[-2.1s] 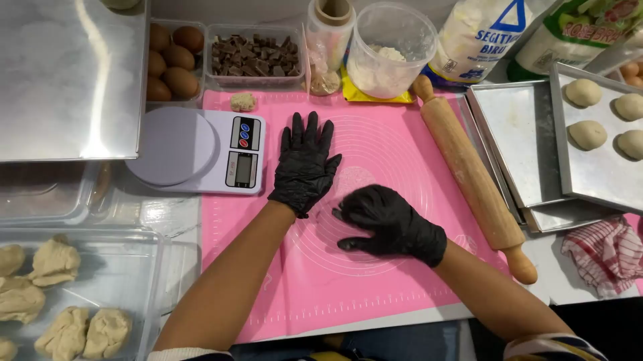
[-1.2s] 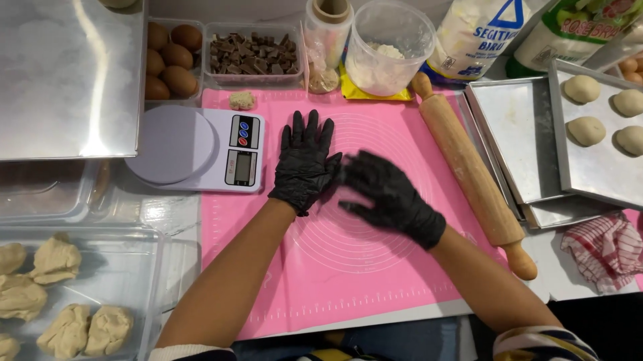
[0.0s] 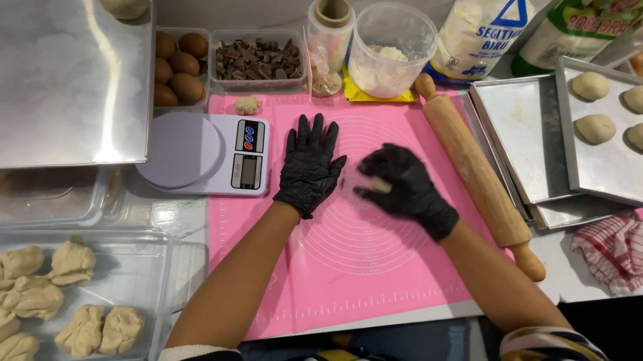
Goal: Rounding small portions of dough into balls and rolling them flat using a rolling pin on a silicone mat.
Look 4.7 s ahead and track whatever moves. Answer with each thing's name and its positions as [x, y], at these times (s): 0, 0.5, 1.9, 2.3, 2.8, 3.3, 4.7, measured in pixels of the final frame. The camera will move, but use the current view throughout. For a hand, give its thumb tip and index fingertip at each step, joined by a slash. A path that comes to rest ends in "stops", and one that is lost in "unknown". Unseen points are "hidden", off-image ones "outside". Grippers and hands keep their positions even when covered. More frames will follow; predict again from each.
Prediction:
smooth dough ball: [381, 185] hidden [388, 180] [381, 184] [382, 185] [372, 177] [82, 1]
left hand: [343, 159]/[336, 125] [343, 159]/[336, 125] [386, 184]/[388, 170] [384, 181]/[387, 165] [386, 181]/[389, 162] [385, 181]/[387, 166] outside/[68, 4]
right hand: [356, 195]/[362, 172] [344, 232]/[353, 213] [368, 178]/[377, 144] [359, 207]/[361, 157] [361, 214]/[366, 152] [366, 220]/[372, 149] [371, 186]/[362, 173]

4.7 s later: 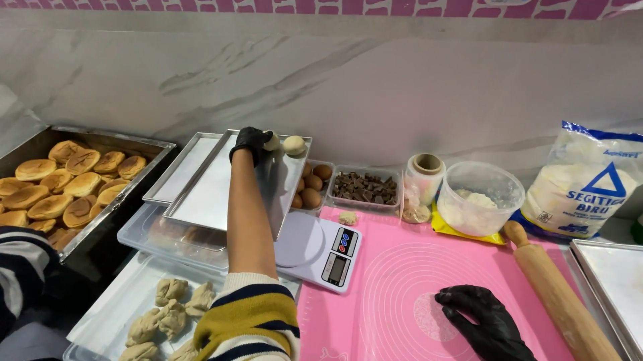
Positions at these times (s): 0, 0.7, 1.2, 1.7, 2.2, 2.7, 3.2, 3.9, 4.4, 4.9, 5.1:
small dough portion: outside outside outside outside [211, 334] [450, 317] [436, 327] [440, 299] [444, 295] [441, 303] [444, 303]
left hand: [273, 136]/[262, 142] [256, 128]/[257, 136] [229, 264]/[239, 251] outside/[233, 356] [217, 352]/[223, 311] [461, 336]/[457, 310] [424, 247]/[428, 256] [427, 262]/[432, 243] [424, 257]/[431, 240] [419, 242]/[419, 238] [415, 247]/[421, 240]
right hand: [448, 311]/[440, 295] [452, 310]/[443, 295] [451, 312]/[443, 299] [451, 316]/[449, 303] [449, 315]/[447, 303] [476, 293]/[471, 283] [416, 340]/[414, 309] [423, 305]/[423, 293] [430, 303]/[433, 274] [416, 307]/[432, 272] [428, 302]/[432, 280]

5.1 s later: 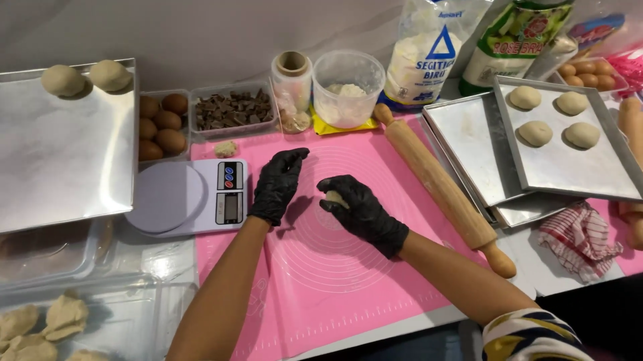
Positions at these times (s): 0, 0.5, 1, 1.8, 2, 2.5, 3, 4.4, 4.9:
small dough portion: [336, 200] [332, 206] [332, 207] [342, 205] [337, 193] [353, 190] [348, 218] [343, 180] [356, 200]
right hand: [323, 204]/[321, 183] [323, 204]/[315, 194] [310, 222]/[311, 197] [321, 208]/[326, 210] [325, 194]/[320, 188] [343, 184]/[331, 177] [331, 190]/[333, 218] [347, 166]/[328, 164] [344, 178]/[329, 187]

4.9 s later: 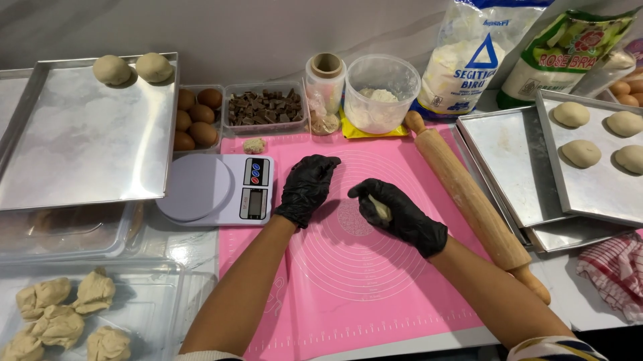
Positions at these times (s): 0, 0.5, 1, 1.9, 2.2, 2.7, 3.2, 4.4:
small dough portion: [380, 209] [376, 189] [386, 207] [356, 211] [356, 213] [352, 213] [349, 209] hidden
right hand: [368, 185]/[352, 193] [381, 169]/[358, 172] [376, 170]/[376, 196] [343, 215]/[340, 206] [344, 215]/[346, 208] [341, 217]/[346, 208] [334, 215]/[345, 205] [319, 278]/[311, 208]

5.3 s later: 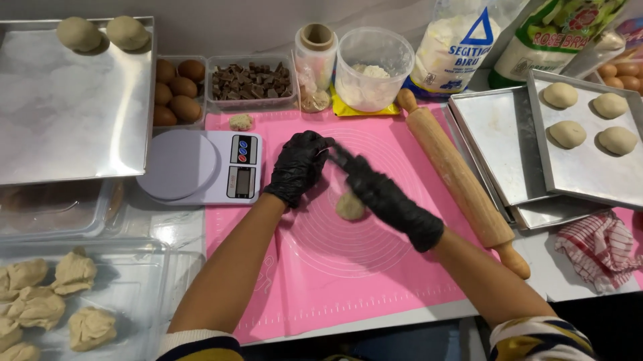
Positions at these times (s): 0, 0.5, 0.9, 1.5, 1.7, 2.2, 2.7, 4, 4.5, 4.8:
small dough portion: [350, 206] hidden hidden hidden hidden [363, 207] hidden [373, 201] hidden hidden
left hand: [326, 153]/[330, 145] [291, 131]/[297, 113] [295, 128]/[297, 112] [309, 143]/[316, 125] [314, 146]/[319, 127] [320, 146]/[312, 119] [319, 143]/[309, 117] [320, 143]/[314, 117] stops
right hand: [334, 180]/[328, 166] [302, 171]/[321, 110] [301, 242]/[299, 164] [324, 190]/[331, 124] [327, 276]/[317, 187] [310, 290]/[295, 205] [307, 260]/[306, 174] [357, 218]/[350, 184] [307, 210]/[307, 140] [323, 243]/[319, 162]

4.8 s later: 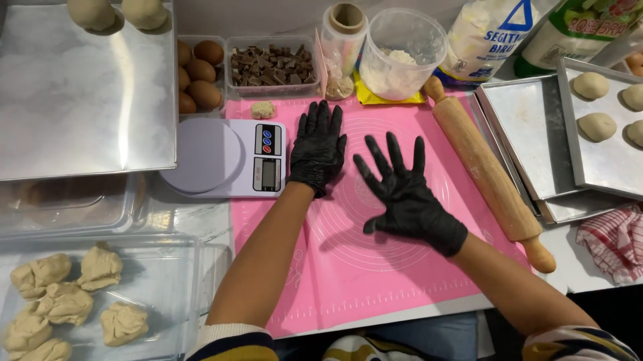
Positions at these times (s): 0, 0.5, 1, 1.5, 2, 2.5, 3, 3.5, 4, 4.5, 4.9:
small dough portion: hidden hidden hidden hidden hidden [385, 181] [376, 174] [383, 171] [394, 208] stops
wooden rolling pin: [486, 168] [486, 168] [486, 168] [486, 168] [486, 168] [486, 168] [484, 176] [485, 179] [476, 195] [405, 201] [389, 188]
left hand: [345, 136]/[340, 108] [345, 137]/[341, 107] [344, 135]/[341, 106] [347, 140]/[340, 107] [346, 137]/[342, 108] [345, 136]/[343, 108] [342, 140]/[346, 121] [394, 192]/[399, 154] [403, 210]/[396, 154] [377, 192]/[347, 200] [374, 165]/[346, 178]
right hand: [357, 238]/[353, 156] [350, 273]/[327, 194] [351, 244]/[338, 167] [336, 217]/[326, 148] [351, 178]/[357, 124] [376, 200]/[376, 159] [476, 214]/[500, 173] [479, 209]/[494, 154] [487, 251]/[508, 188] [436, 219]/[417, 182] [413, 161]/[424, 180]

